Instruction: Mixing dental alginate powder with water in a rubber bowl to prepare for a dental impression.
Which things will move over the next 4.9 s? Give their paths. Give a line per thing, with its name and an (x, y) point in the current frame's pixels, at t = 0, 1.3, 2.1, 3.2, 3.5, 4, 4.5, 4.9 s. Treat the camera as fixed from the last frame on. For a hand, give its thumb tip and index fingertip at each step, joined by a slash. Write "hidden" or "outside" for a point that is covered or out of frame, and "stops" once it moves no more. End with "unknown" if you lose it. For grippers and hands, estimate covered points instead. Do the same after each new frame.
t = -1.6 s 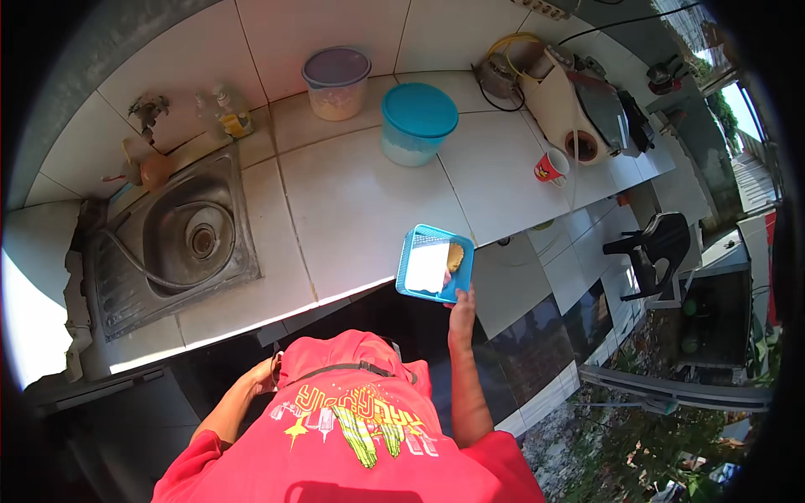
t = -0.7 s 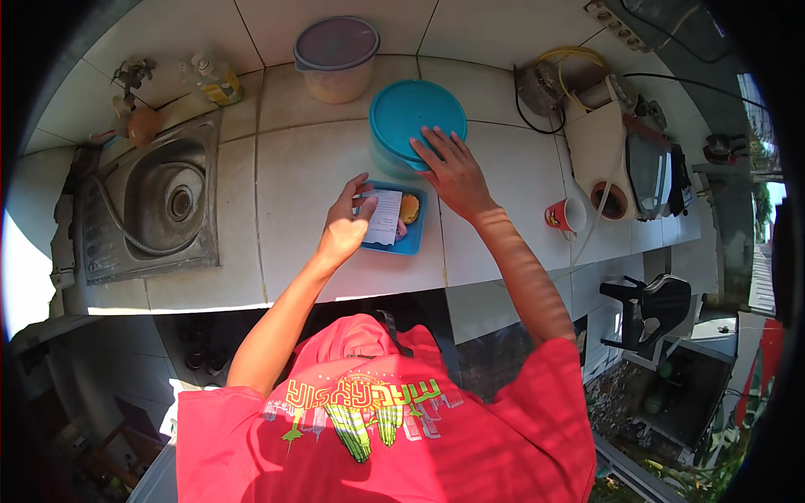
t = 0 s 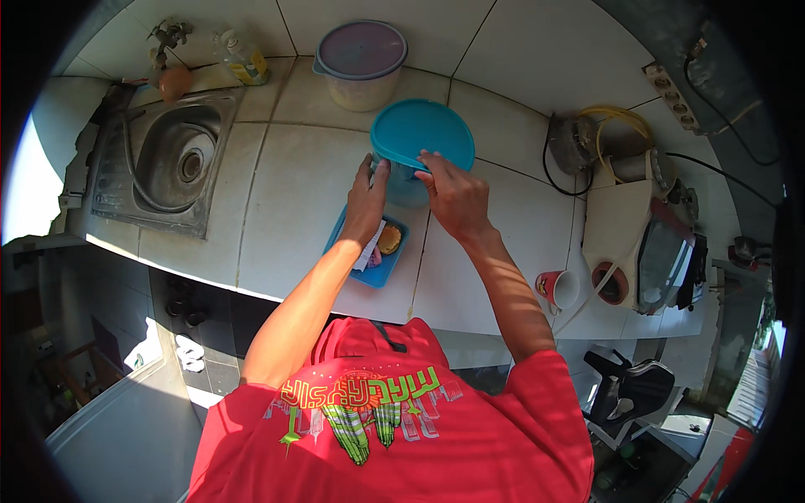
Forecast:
teal lidded container: (420, 148) (434, 150) (517, 159) stops
white paper slip: (370, 248) (361, 227) (337, 232) (356, 228) (328, 228) (350, 205) stops
blue dental impression tray with pink mold: (375, 257) (375, 257) hidden (436, 257) (439, 253) (439, 252) (442, 261) (451, 269)
left hand: (378, 166)/(368, 155) (363, 253)/(359, 226) (324, 242)/(316, 227) (350, 215)/(356, 210) (364, 243)/(369, 227) (371, 273)/(376, 255) (368, 291)/(355, 239) (371, 264)/(359, 211)
right hand: (417, 170)/(426, 159) (381, 164)/(377, 127) (363, 253)/(363, 243) (440, 246)/(453, 251) (458, 244)/(462, 248) (441, 262)/(452, 242) (441, 278)/(451, 257) (446, 286)/(463, 266)

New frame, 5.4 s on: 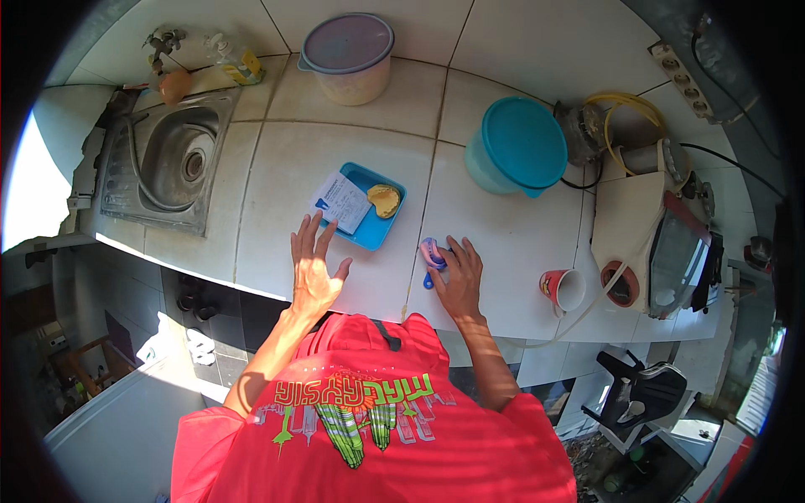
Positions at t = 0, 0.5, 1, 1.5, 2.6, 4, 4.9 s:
translucent tub of powder: (351, 69) (337, 78) (331, 92) (295, 131) stops
round purple lid: (347, 44) (344, 42) (346, 57) (299, 91) (532, 136) stops
pink measuring scoop: hidden hidden hidden hidden (306, 127) (280, 160) (285, 158)
orange rubber bowl: (175, 86) (175, 86) (175, 86) (175, 86) (175, 86) (173, 88) (244, 213)
left hand: (345, 262)/(334, 219) (290, 260)/(283, 235) (252, 220)/(255, 204) (282, 140)/(275, 128) (250, 161)/(236, 153) (179, 90)/(158, 88) (222, 201)/(255, 202)
right hand: (432, 266)/(440, 246) (322, 74)/(341, 49) (319, 94)/(332, 62) (286, 114)/(301, 102) (401, 121)/(413, 120) (309, 163)/(313, 170) (314, 169)/(312, 177)

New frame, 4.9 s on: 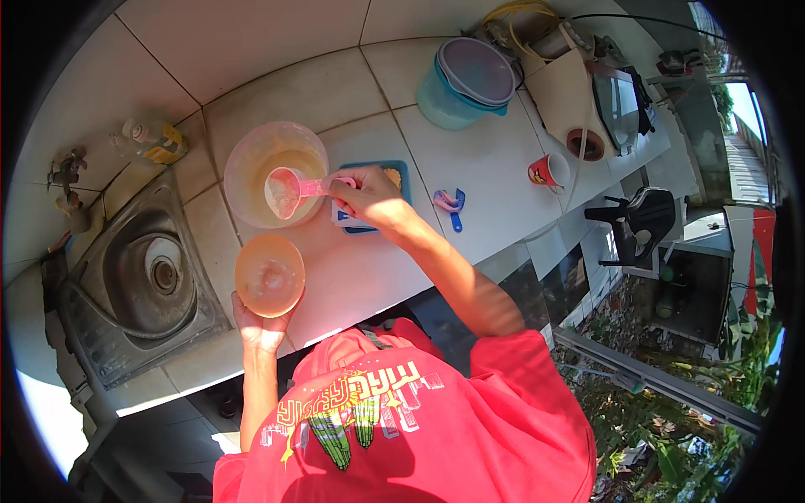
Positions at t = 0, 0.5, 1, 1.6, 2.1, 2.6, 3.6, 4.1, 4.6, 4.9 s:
pink measuring scoop: (297, 190) (296, 242) (295, 275) (265, 190) hidden hidden hidden hidden hidden hidden
orange rubber bowl: (269, 274) (295, 273) (294, 275) (237, 308) (140, 349) (141, 406) (131, 392) (136, 390) (137, 398) (139, 399)
light blue spatula: hidden hidden hidden (70, 243) (70, 243) (73, 237) (149, 287) (149, 287) (117, 231) (122, 219)
left hand: (235, 280)/(264, 260) (262, 272)/(289, 254) (264, 276)/(289, 256) (226, 302)/(241, 276) (156, 338)/(160, 317) (166, 406)/(164, 387) (144, 394)/(146, 370) (148, 394)/(150, 369) (148, 400)/(148, 378) (149, 402)/(149, 379)
right hand: (325, 186)/(323, 197) (333, 245)/(326, 253) (343, 285)/(322, 273) (287, 226)/(275, 210) (141, 246)/(132, 243) (79, 232)/(80, 230) (57, 187)/(69, 146) (96, 222)/(89, 216) (144, 224)/(144, 225) (129, 196)/(130, 203)

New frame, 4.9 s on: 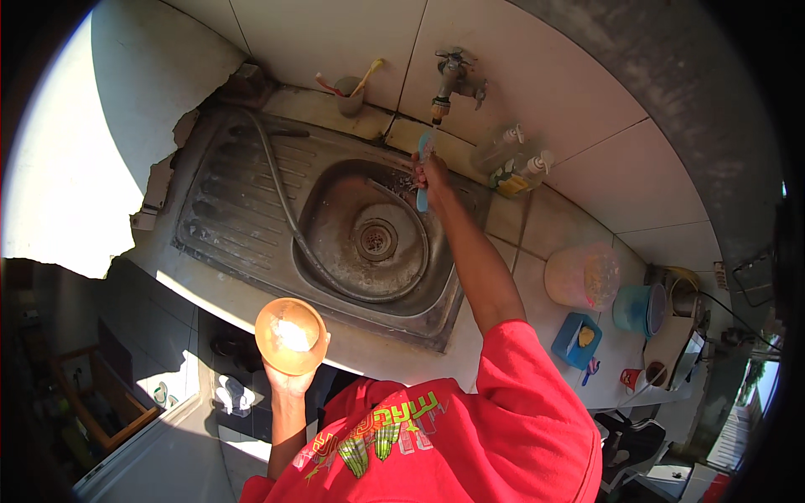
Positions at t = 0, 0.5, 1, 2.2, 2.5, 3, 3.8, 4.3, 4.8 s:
orange rubber bowl: (291, 336) (303, 322) (325, 308) (331, 336) (337, 340) (337, 328) (411, 153) (424, 139) (439, 149)
light blue spatula: (424, 171) (423, 202) (474, 87) (501, 78) (498, 75) (492, 43) (494, 316) (487, 315) (477, 306)
left hand: (263, 330)/(286, 311) (270, 318)/(293, 301) (284, 300)/(308, 285) (295, 333)/(317, 315) (304, 338)/(325, 321) (308, 319)/(330, 305) (379, 148)/(403, 145) (396, 125)/(422, 122) (423, 127)/(446, 129)
right hand: (421, 152)/(412, 155) (427, 165)/(419, 179) (466, 87)/(484, 79) (433, 64)/(464, 68) (428, 63)/(459, 63) (468, 58)/(479, 43) (491, 325)/(498, 306) (480, 333)/(485, 319) (476, 328)/(482, 314)

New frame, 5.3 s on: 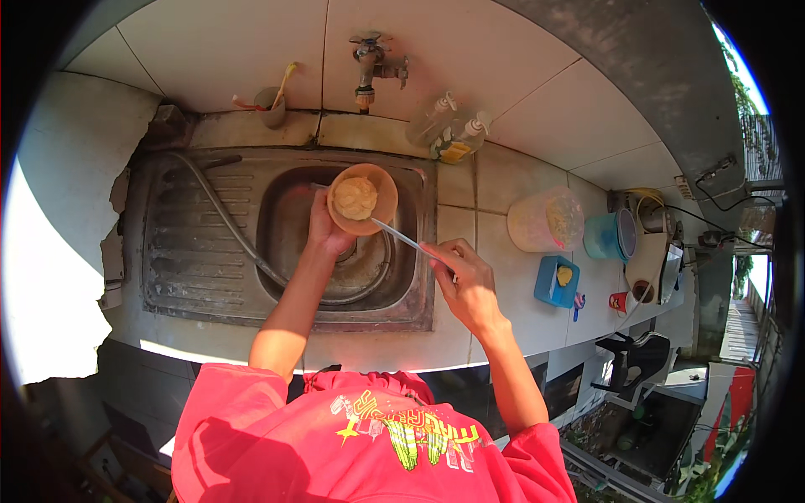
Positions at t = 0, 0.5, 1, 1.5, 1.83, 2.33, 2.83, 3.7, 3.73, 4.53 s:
orange rubber bowl: (362, 199) (380, 245) (380, 255) (392, 257) (396, 290) (395, 255) (396, 256) (367, 198) (368, 198) (360, 182)
light blue spatula: (402, 238) (381, 256) (406, 254) (413, 259) (398, 281) (405, 281) (421, 257) (381, 190) (379, 185) (351, 184)
left hand: (327, 183)/(352, 174) (347, 229)/(374, 223) (351, 235)/(378, 232) (360, 238)/(389, 235) (387, 248)/(414, 258) (359, 238)/(385, 232) (361, 236)/(390, 231) (329, 188)/(353, 180) (331, 186)/(354, 178) (326, 170)/(351, 161)
right hand: (439, 262)/(429, 246) (406, 273)/(397, 264) (430, 266)/(412, 250) (434, 283)/(425, 270) (429, 292)/(422, 283) (420, 295)/(413, 286) (432, 288)/(428, 279) (398, 219)/(390, 209) (396, 212)/(388, 202) (391, 206)/(381, 199)

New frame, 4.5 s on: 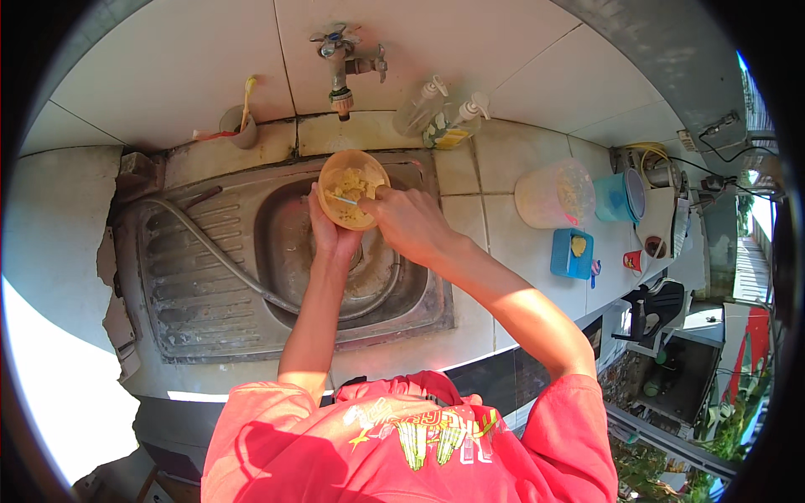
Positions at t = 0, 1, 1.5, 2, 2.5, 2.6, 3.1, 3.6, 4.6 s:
orange rubber bowl: (353, 190) (400, 262) (436, 276) (510, 313) (560, 328) (566, 328) (590, 317) (607, 308) (613, 305)
light blue spatula: (345, 200) (404, 294) (448, 298) (529, 343) (563, 349) (569, 347) (594, 326) (615, 310) (632, 303)
left hand: (314, 184)/(340, 168) (365, 250)/(393, 238) (415, 257)/(442, 255) (511, 289)/(520, 298) (562, 312)/(562, 314) (566, 313)/(567, 316) (589, 298)/(594, 304) (603, 282)/(608, 291) (611, 286)/(618, 290)
right hand: (394, 216)/(381, 209) (442, 311)/(438, 304) (483, 318)/(469, 305) (542, 354)/(542, 348) (571, 357)/(570, 353) (576, 357)/(576, 353) (598, 347)/(599, 340) (618, 327)/(618, 320) (633, 323)/(634, 313)

